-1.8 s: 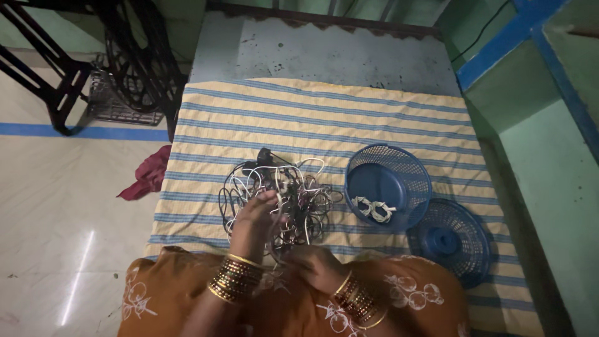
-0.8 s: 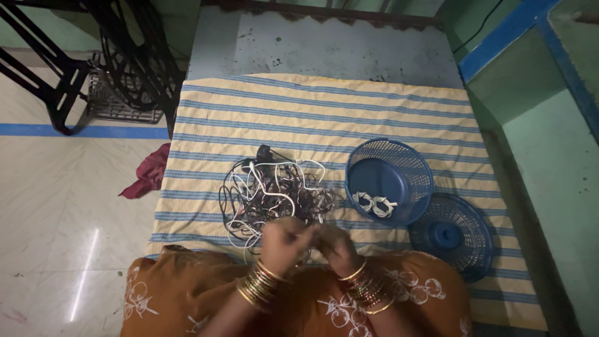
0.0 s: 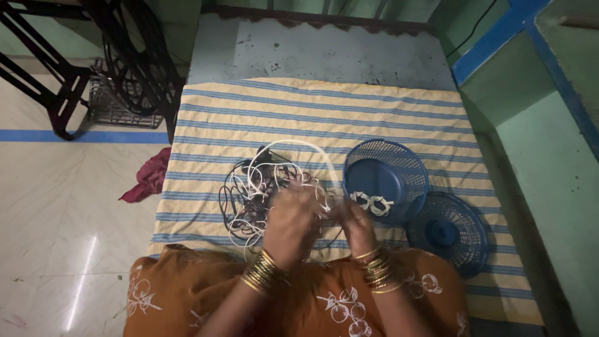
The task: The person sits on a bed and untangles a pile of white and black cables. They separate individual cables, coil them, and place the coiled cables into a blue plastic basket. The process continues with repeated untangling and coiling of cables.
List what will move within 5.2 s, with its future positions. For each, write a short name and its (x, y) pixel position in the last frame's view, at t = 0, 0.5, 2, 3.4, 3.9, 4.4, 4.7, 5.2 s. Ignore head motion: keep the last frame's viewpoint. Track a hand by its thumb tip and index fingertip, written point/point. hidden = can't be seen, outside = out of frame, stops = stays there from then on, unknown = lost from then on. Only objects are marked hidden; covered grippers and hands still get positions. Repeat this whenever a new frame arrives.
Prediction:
white USB cable: (318, 154) (301, 224) (314, 222) (318, 211) (308, 217) (268, 209) (323, 226) (316, 247)
left hand: (315, 218)/(314, 193) (297, 218)/(297, 229) (343, 256)/(331, 255) (317, 215)/(318, 213) (311, 213)/(316, 209) (208, 191)/(212, 183) (236, 186)/(223, 172) (329, 241)/(312, 251)
right hand: (343, 211)/(336, 208) (313, 226)/(313, 224) (342, 211)/(338, 211) (323, 225)/(312, 222) (314, 219)/(306, 218) (328, 224)/(327, 229) (354, 224)/(352, 229) (322, 245)/(320, 248)

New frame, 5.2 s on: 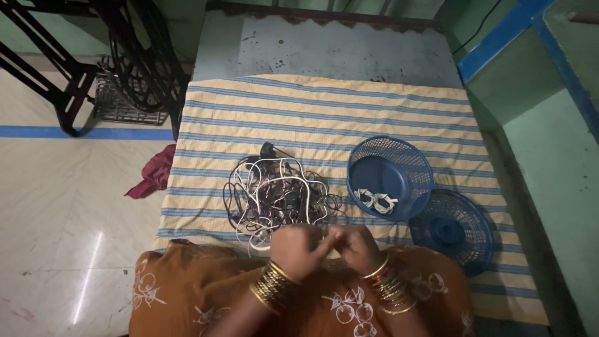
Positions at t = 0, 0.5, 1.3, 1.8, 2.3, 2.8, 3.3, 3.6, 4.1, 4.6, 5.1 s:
white USB cable: (323, 242) (307, 226) (304, 215) (302, 233) (271, 209) (263, 201) (253, 223) (252, 221) (249, 223) (252, 226) (255, 225)
left hand: (337, 235)/(319, 245) (227, 229)/(232, 235) (348, 246)/(335, 242) (235, 235)/(239, 256) (151, 202)/(171, 200) (303, 211)/(319, 186) (335, 230)/(329, 225) (327, 234)/(328, 234) (323, 235)/(324, 236) (319, 229)/(320, 232) (330, 226)/(327, 224)
right hand: (329, 240)/(327, 242) (376, 215)/(373, 218) (341, 236)/(341, 237) (360, 223)/(356, 227) (369, 207)/(371, 216) (338, 230)/(336, 220) (343, 226)/(342, 230) (339, 231)/(339, 228) (339, 225)/(343, 224) (338, 226)/(342, 228) (346, 222)/(344, 219)

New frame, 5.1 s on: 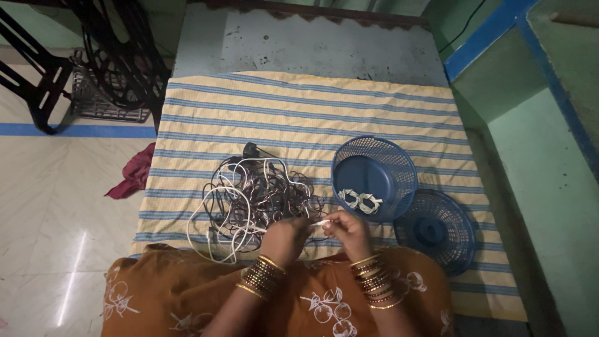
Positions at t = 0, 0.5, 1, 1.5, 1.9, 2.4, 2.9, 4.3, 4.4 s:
white USB cable: (234, 227) (237, 229) (227, 215) (235, 230) (322, 214) (307, 220) (308, 242) (332, 209) (331, 208)
left hand: (310, 228)/(308, 226) (307, 228)/(307, 228) (273, 212)/(271, 214) (299, 236)/(303, 230) (298, 220)/(289, 219) (271, 210)/(271, 210) (306, 233)/(304, 233) (292, 213)/(278, 218) (293, 212)/(279, 217)
right hand: (327, 223)/(325, 221) (328, 222)/(327, 221) (365, 214)/(365, 212) (307, 237)/(300, 220) (355, 212)/(359, 213) (341, 224)/(339, 207) (308, 238)/(302, 227) (375, 206)/(369, 206) (371, 205)/(365, 205)

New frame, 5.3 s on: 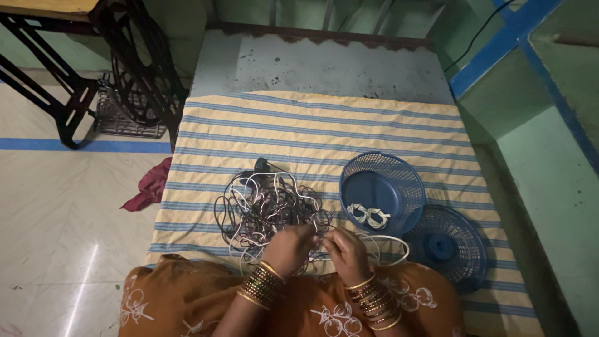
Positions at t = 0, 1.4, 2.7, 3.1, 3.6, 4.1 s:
white USB cable: (370, 243) (370, 241) (343, 248) (323, 242) (322, 240) (304, 242)
left hand: (316, 240)/(311, 239) (310, 247)/(313, 246) (261, 216)/(268, 208) (303, 248)/(311, 246) (322, 248)/(328, 243) (296, 228)/(302, 209)
right hand: (325, 239)/(327, 240) (317, 242)/(319, 242) (364, 215)/(366, 197) (317, 240)/(315, 232) (328, 224)/(324, 225) (311, 258)/(306, 249)

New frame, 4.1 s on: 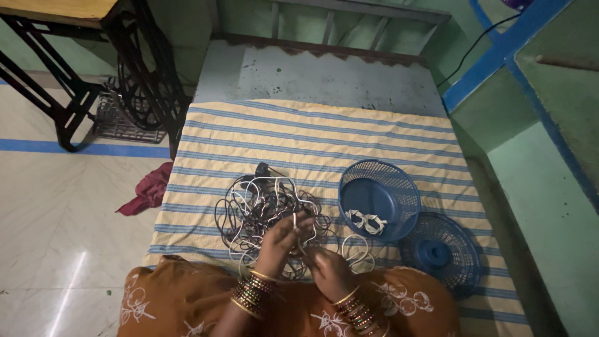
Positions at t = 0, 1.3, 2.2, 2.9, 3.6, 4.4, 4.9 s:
white USB cable: (304, 245) (324, 255) (326, 254) (326, 248) (336, 255) (303, 237) (314, 240)
left hand: (297, 230)/(303, 212) (324, 266)/(336, 264) (314, 255)/(327, 262) (316, 252)/(316, 247) (326, 262)/(339, 266) (294, 230)/(308, 223) (305, 236)/(309, 247)
right hand: (311, 261)/(306, 252) (336, 251)/(330, 255) (336, 253)/(326, 252) (326, 252)/(322, 241) (344, 238)/(338, 242) (309, 271)/(308, 266) (318, 253)/(312, 244)

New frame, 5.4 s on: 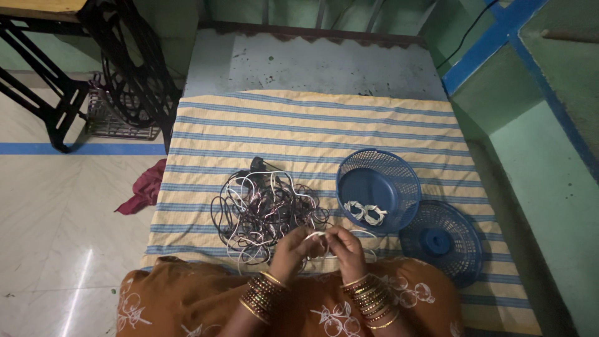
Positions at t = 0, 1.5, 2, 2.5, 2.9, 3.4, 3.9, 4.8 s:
white USB cable: (316, 237) (294, 221) (289, 219) (319, 234) (335, 253) (334, 249) (298, 223) (329, 246)
left hand: (313, 238)/(317, 242) (294, 221)/(299, 202) (288, 217)/(289, 196) (310, 232)/(327, 248) (324, 251)/(340, 247) (331, 265)/(344, 256) (300, 224)/(308, 203) (322, 261)/(331, 260)
right hand: (327, 237)/(322, 238) (304, 268)/(309, 269) (306, 264)/(312, 267) (318, 249)/(326, 250) (333, 240)/(338, 240) (342, 233)/(342, 232) (311, 258)/(310, 257) (330, 250)/(338, 249)

